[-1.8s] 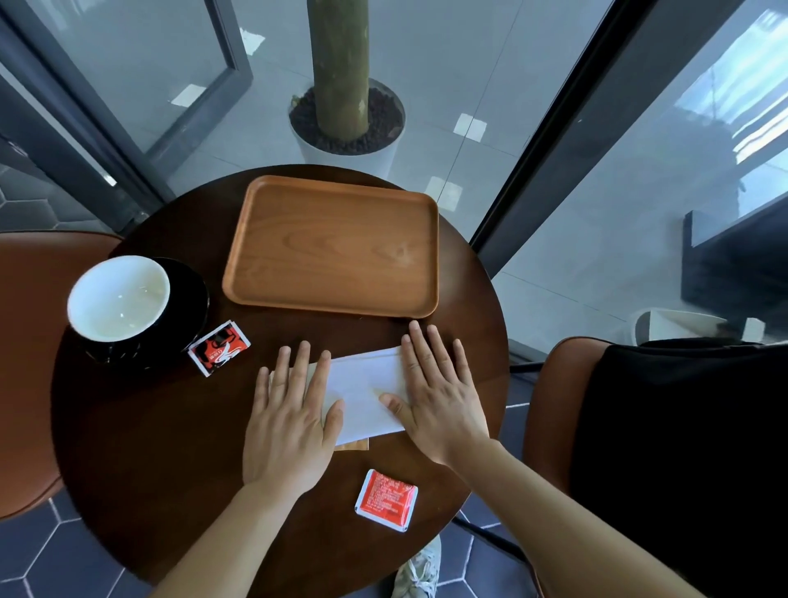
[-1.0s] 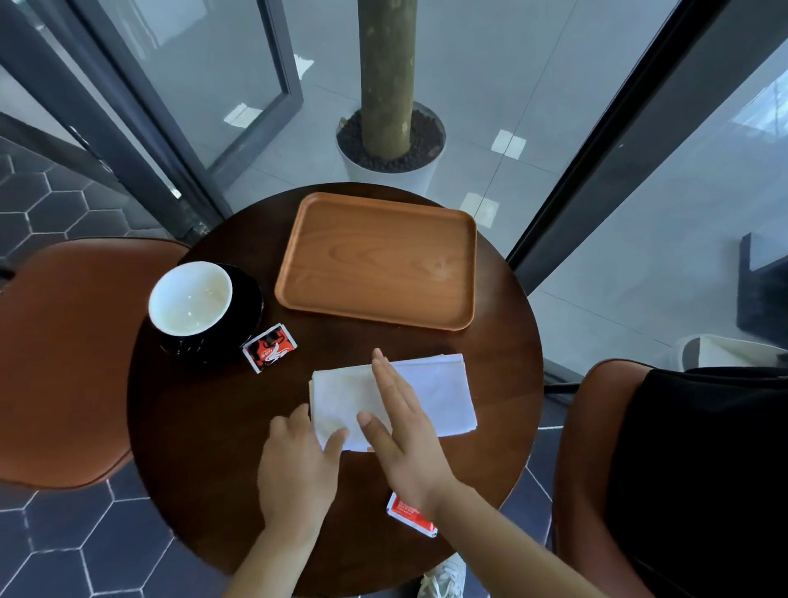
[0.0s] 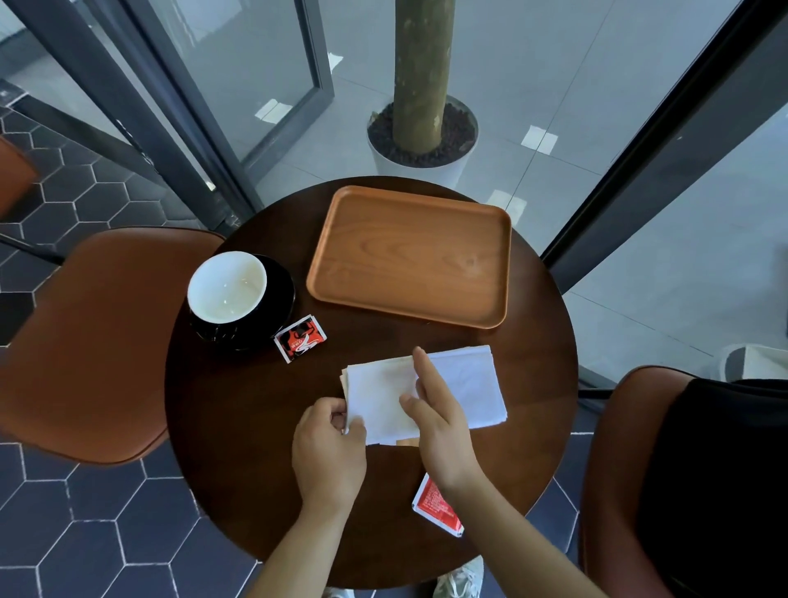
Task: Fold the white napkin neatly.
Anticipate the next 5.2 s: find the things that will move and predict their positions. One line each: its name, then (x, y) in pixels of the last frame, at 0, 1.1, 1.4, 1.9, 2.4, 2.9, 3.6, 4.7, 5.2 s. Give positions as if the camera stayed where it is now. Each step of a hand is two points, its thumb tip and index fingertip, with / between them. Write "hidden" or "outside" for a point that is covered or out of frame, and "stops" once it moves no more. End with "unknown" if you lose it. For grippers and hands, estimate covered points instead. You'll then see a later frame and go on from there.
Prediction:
white napkin: (416, 395) (442, 375) (456, 373) (475, 383) (490, 391) (487, 391) (487, 391) (474, 393) (481, 402)
left hand: (357, 416)/(349, 405) (458, 412)/(455, 386) (484, 409)/(497, 392) (485, 424)/(490, 401) (491, 402)/(475, 353) (500, 407)/(469, 354) (493, 415)/(461, 355) (461, 427)/(446, 397) (457, 402)/(446, 385)
right hand: (405, 395)/(413, 349) (442, 361)/(448, 370) (480, 360)/(469, 344) (503, 368)/(506, 340) (506, 382)/(515, 351) (493, 411)/(494, 357) (492, 429)/(496, 358) (485, 382)/(482, 341) (493, 394)/(497, 370)

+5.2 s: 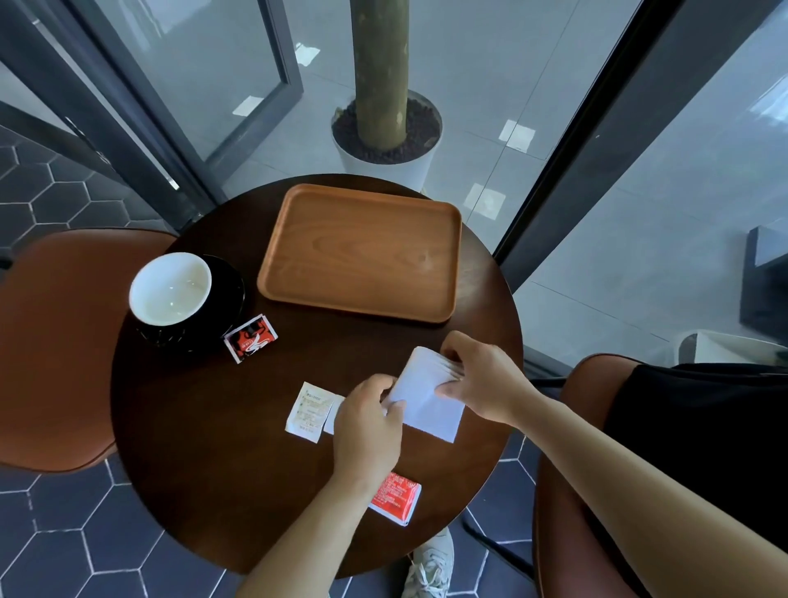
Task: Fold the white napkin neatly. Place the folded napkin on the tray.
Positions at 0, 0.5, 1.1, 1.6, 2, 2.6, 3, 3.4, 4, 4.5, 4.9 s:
white napkin: (426, 395) (417, 356) (393, 330) (343, 264) (328, 220) (324, 216) (320, 217) stops
left hand: (403, 396)/(394, 380) (420, 385)/(406, 362) (367, 343)/(366, 336) (309, 268)/(311, 257) (295, 217)/(295, 212) (310, 234)/(304, 207) (305, 236)/(304, 211) (300, 235)/(298, 217) (313, 245)/(318, 224) (310, 235)/(315, 220) (307, 252)/(311, 227)
right hand: (439, 387)/(443, 363) (429, 361)/(435, 360) (415, 348)/(434, 322) (357, 273)/(376, 262) (338, 228)/(356, 220) (327, 231)/(355, 207) (330, 230)/(348, 218) (326, 240)/(343, 223) (327, 231)/(336, 195) (329, 236)/(340, 204) (335, 255)/(343, 224)

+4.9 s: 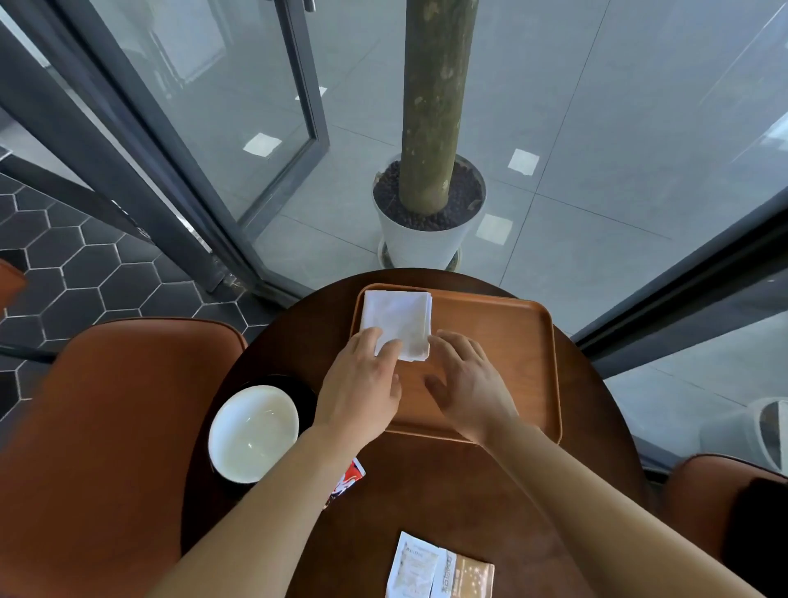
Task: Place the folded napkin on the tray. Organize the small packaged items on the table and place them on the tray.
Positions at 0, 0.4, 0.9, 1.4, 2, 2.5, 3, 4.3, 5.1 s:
red and black sauce packet: (348, 477) (344, 473) (338, 468) (364, 522) (373, 558) (376, 572) (363, 574) (399, 578) (407, 559)
red and black sauce packet: outside outside outside outside outside outside (381, 569) (407, 564) (409, 546)
left hand: (396, 375)/(397, 344) (384, 455)/(387, 428) (339, 549)/(349, 504) (366, 578)/(379, 520) outside/(382, 547) outside/(373, 549) (334, 582)/(346, 536) (396, 570)/(405, 554) (391, 545)/(396, 523)
right hand: (425, 374)/(429, 336) (446, 419)/(445, 383) (440, 510)/(436, 485) outside/(434, 564) outside/(494, 596) outside (411, 593)/(381, 588) (425, 571)/(425, 565) (425, 548)/(423, 555)

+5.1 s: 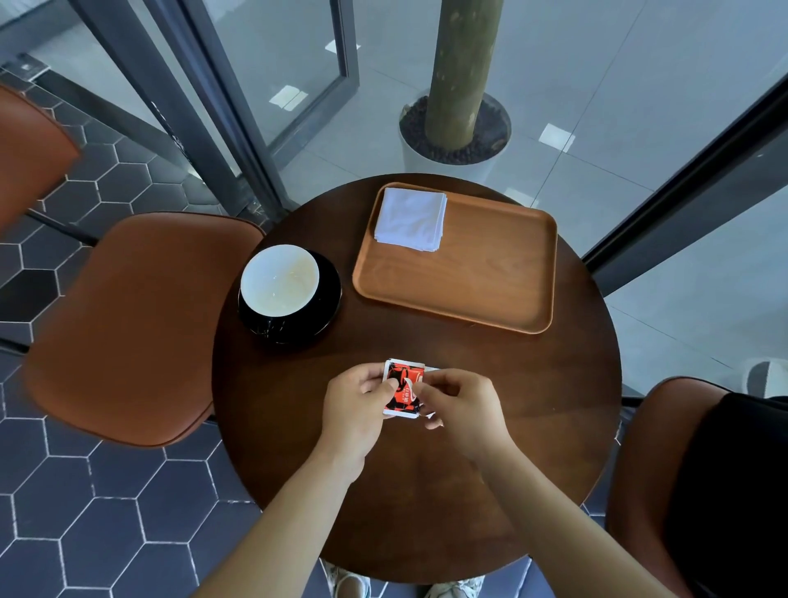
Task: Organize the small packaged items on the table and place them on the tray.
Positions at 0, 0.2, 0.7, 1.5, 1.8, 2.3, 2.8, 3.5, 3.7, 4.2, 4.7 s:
red and black sauce packet: (403, 390) (407, 371) (416, 280) (389, 272) (386, 273) (379, 275) (374, 274) stops
red and black sauce packet: (405, 387) (409, 369) (418, 279) (391, 270) (388, 272) (381, 275) (376, 273) stops
left hand: (390, 380)/(396, 366) (396, 362)/(407, 348) (385, 329)/(379, 301) (380, 336)/(373, 303) (379, 337)/(373, 304) (378, 338)/(375, 305) (381, 339)/(377, 298) stops
right hand: (419, 382)/(417, 386) (426, 368)/(419, 374) (432, 278)/(430, 285) (404, 260)/(408, 245) (399, 262)/(405, 252) (398, 264)/(402, 255) (395, 258)/(397, 256) (393, 260)/(395, 263) (395, 260)/(395, 258) (389, 259)/(391, 252) (395, 263)/(400, 258)

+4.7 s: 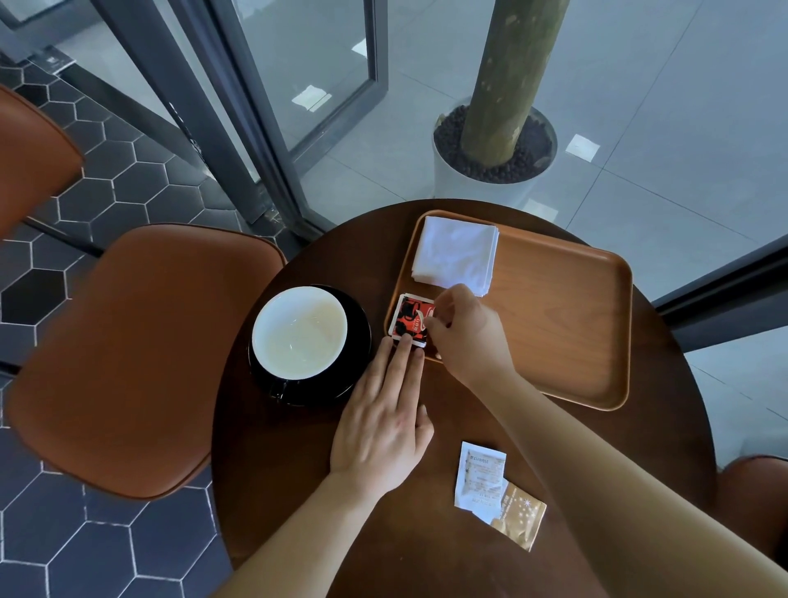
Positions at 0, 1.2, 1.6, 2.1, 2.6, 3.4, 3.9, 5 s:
brown and white sugar packet: (480, 477) (487, 468) (458, 457) (447, 488) (458, 489) (464, 537) (467, 517) (489, 502)
brown and white sugar packet: (518, 514) (521, 517) (535, 523) (542, 520) (545, 522) (475, 512) (473, 508) (493, 502)
left hand: (417, 403)/(412, 352) (509, 487)/(472, 447) (463, 467)/(461, 429) (443, 529)/(422, 484) (462, 500)/(449, 452) (442, 534)/(442, 485) (451, 528)/(431, 479) (470, 485)/(472, 466)
right hand: (437, 311)/(442, 304) (520, 523)/(525, 493) (532, 534)/(548, 509) (554, 528)/(560, 483) (556, 531)/(558, 478) (492, 525)/(500, 465) (489, 520)/(490, 485) (505, 507)/(518, 482)

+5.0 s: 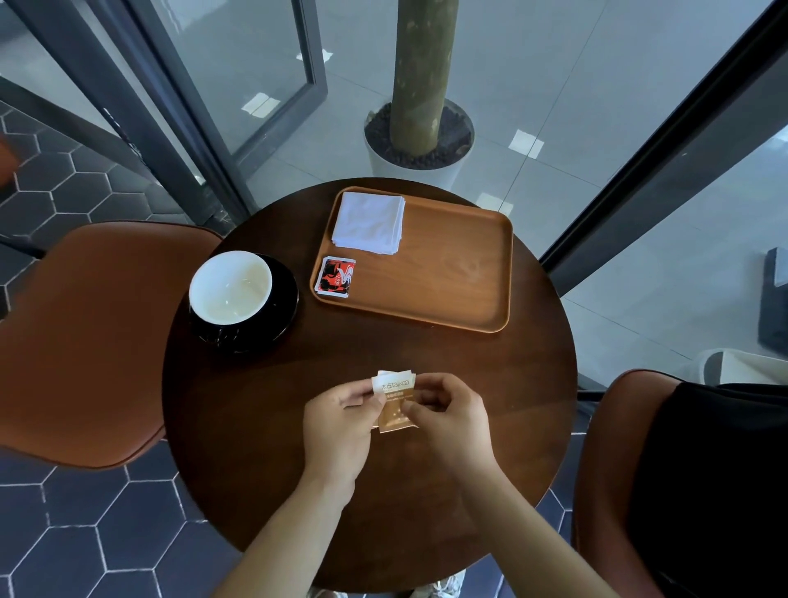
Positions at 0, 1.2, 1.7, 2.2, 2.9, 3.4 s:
brown and white sugar packet: (394, 403) (379, 278) (369, 281) stops
brown and white sugar packet: (395, 401) (378, 276) (369, 280) stops
left hand: (379, 393)/(380, 379) (355, 331)/(346, 297) (354, 333)/(348, 296) (354, 337)/(353, 298) (353, 337)/(352, 286) (346, 337)/(345, 295)
right hand: (406, 405)/(412, 382) (388, 277)/(393, 271) (380, 279)/(389, 270) (369, 275)/(381, 258) (380, 275)/(385, 267) (380, 273)/(387, 261)

